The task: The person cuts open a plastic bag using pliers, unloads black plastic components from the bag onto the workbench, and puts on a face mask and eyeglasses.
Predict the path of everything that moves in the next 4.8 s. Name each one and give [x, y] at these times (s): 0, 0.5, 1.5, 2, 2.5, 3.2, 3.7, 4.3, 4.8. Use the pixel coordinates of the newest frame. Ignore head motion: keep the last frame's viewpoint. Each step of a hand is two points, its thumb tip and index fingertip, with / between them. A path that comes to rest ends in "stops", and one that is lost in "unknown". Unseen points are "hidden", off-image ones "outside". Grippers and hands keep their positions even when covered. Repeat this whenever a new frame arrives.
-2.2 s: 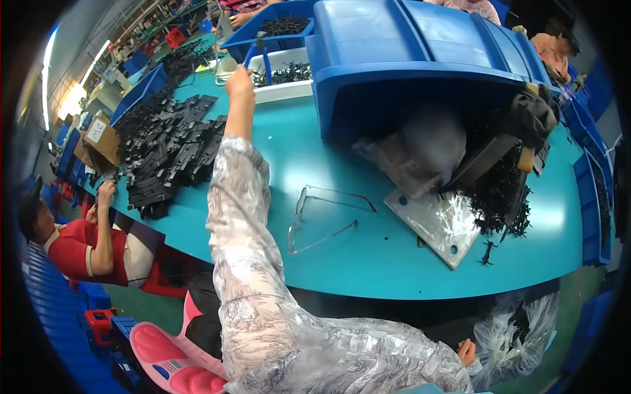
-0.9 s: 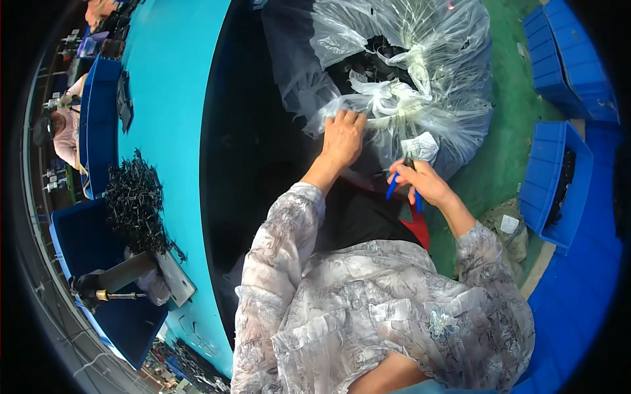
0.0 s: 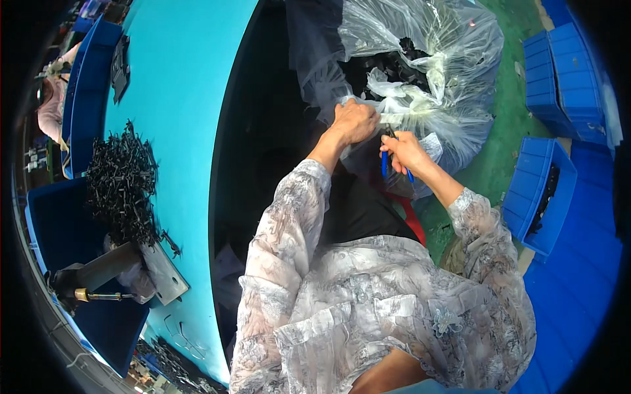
blue-handled pliers: [393, 157] [394, 152] [394, 154] [395, 150] [402, 153] [401, 155] [461, 120] [421, 136] [406, 116]
large clear plastic bag: [399, 84] [396, 82] [394, 87] [393, 86] [392, 91] [392, 94] [388, 100] stops
left hand: [375, 120]/[372, 121] [379, 120]/[372, 122] [381, 123]/[375, 125] [383, 132]/[378, 130] [384, 133]/[378, 129] [381, 132]/[378, 130] [372, 133]/[368, 129] [364, 137]/[354, 132] [361, 145]/[351, 140]
right hand: [384, 140]/[386, 153] [385, 138]/[384, 141] [384, 143]/[380, 138] [389, 134]/[390, 137] [393, 135]/[390, 138] [391, 129]/[387, 143] [452, 103]/[445, 102] [412, 147]/[411, 135] [395, 128]/[400, 119]

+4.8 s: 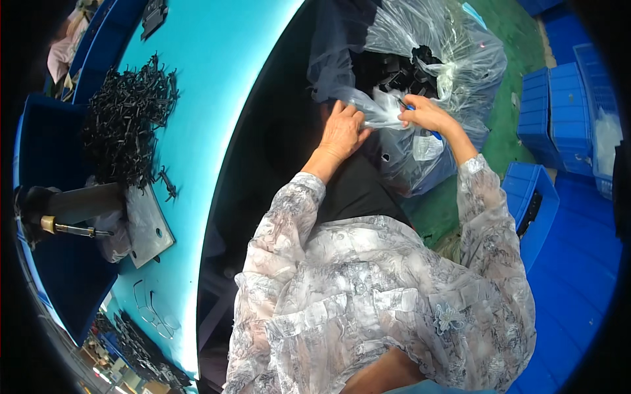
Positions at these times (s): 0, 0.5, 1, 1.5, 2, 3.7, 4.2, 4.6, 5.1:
blue-handled pliers: [413, 110] [446, 146] [440, 153] [434, 169] [454, 127] hidden hidden hidden hidden
left hand: [369, 130]/[361, 123] [397, 141]/[409, 119] [380, 139]/[375, 136] [385, 147]/[371, 145] [410, 168]/[402, 150] [426, 156]/[424, 144] [424, 156]/[428, 141] [414, 165]/[424, 147] [417, 165]/[426, 152]
right hand: [403, 118]/[407, 113] [433, 150]/[439, 139] [436, 158]/[440, 142] [431, 174]/[436, 162] [456, 134]/[453, 120] [447, 124]/[445, 119] [469, 110]/[468, 105] [450, 126]/[452, 128] [470, 109]/[471, 109]

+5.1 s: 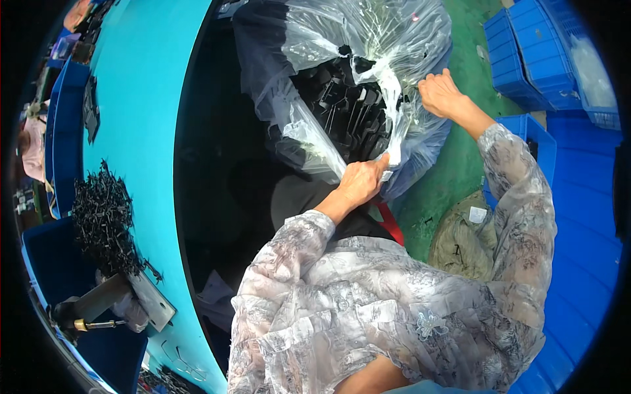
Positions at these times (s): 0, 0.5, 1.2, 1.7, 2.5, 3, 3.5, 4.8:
blue-handled pliers: hidden hidden [390, 157] hidden hidden hidden hidden [395, 90]
right hand: [426, 93]/[429, 92] [435, 107]/[431, 102] [379, 175]/[378, 170] [401, 117]/[401, 111] [376, 144]/[380, 144] [415, 101]/[417, 101] [403, 104]/[407, 106] [402, 77]/[386, 68]

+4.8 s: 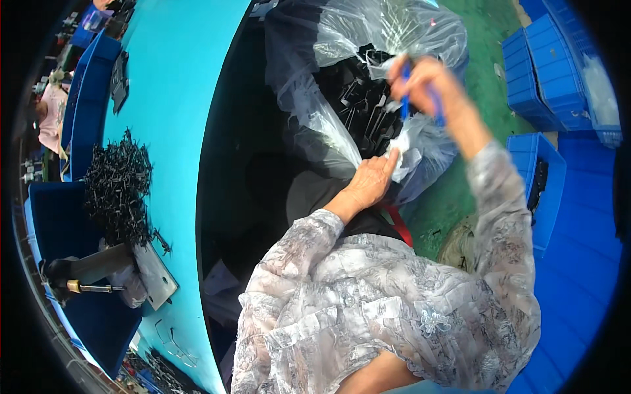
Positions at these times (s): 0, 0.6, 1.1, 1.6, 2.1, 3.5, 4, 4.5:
blue-handled pliers: [416, 91] hidden hidden [453, 96] [279, 254] hidden hidden hidden
large clear plastic bag: [367, 94] [368, 90] [376, 86] [364, 84] [364, 107] [364, 107] [373, 91] [369, 95]
left hand: [388, 177]/[396, 155] [384, 186]/[398, 165] [386, 187]/[400, 163] [406, 190]/[389, 146] [316, 264]/[266, 234] [125, 359]/[121, 355] [315, 254]/[308, 235] [369, 183]/[373, 159]
right hand: [423, 79]/[409, 70] [445, 120]/[438, 106] [439, 38]/[435, 27] [446, 81]/[444, 74] [272, 265]/[245, 249] [303, 206]/[300, 205] [392, 138]/[393, 131] [410, 142]/[418, 130]

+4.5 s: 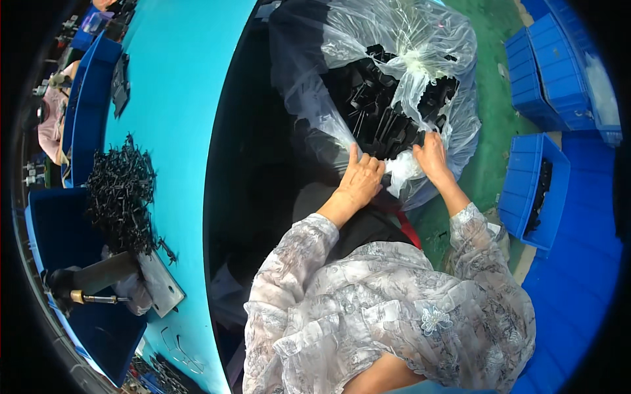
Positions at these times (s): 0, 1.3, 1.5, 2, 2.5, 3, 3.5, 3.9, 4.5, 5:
bunch of black plastic plates: hidden hidden hidden [391, 126] [372, 104] [452, 80] [184, 5] [146, 71] stops
left hand: [379, 187]/[382, 163] [386, 192]/[379, 184] [386, 192]/[380, 183] [387, 193]/[385, 180] [384, 199]/[379, 186] [384, 194]/[380, 178] [386, 190]/[385, 173] [385, 192]/[382, 178] [384, 195]/[377, 186] [378, 187]/[373, 181]
right hand: [418, 146]/[427, 133] [387, 124]/[405, 126] [395, 128]/[409, 130] [410, 116]/[420, 124] [376, 107]/[394, 104] [497, 62]/[496, 74] outside [222, 42]/[231, 50] [370, 148]/[372, 144] [369, 145]/[379, 141]

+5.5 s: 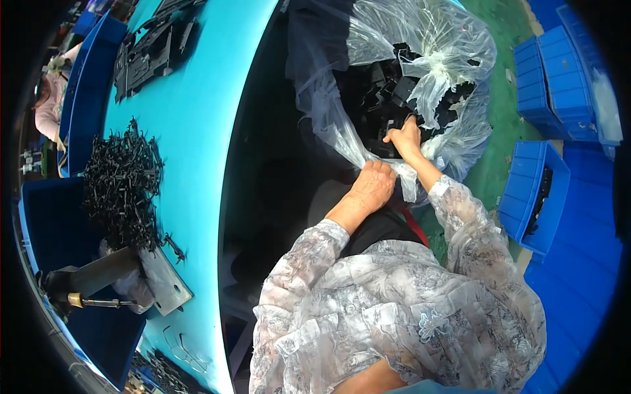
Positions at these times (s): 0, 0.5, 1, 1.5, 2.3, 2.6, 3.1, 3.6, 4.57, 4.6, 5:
large clear plastic bag: [394, 94] [391, 96] [391, 89] [389, 87] [382, 106] [384, 100] [396, 84] [402, 77] [393, 80] [390, 81] [393, 102]
bunch of black plastic plates: [399, 128] [400, 134] [418, 117] [421, 96] [170, 9] stops
bunch of black plastic plates: hidden hidden hidden hidden hidden hidden hidden [384, 76] [415, 132] [415, 135] [183, 24]
right hand: [391, 136]/[409, 123] [414, 138]/[421, 119] [427, 153]/[437, 127] [446, 145]/[443, 130] outside [253, 3]/outside [400, 143]/[406, 138] [366, 82]/[411, 88] [454, 141]/[455, 113] [459, 149]/[458, 115] outside

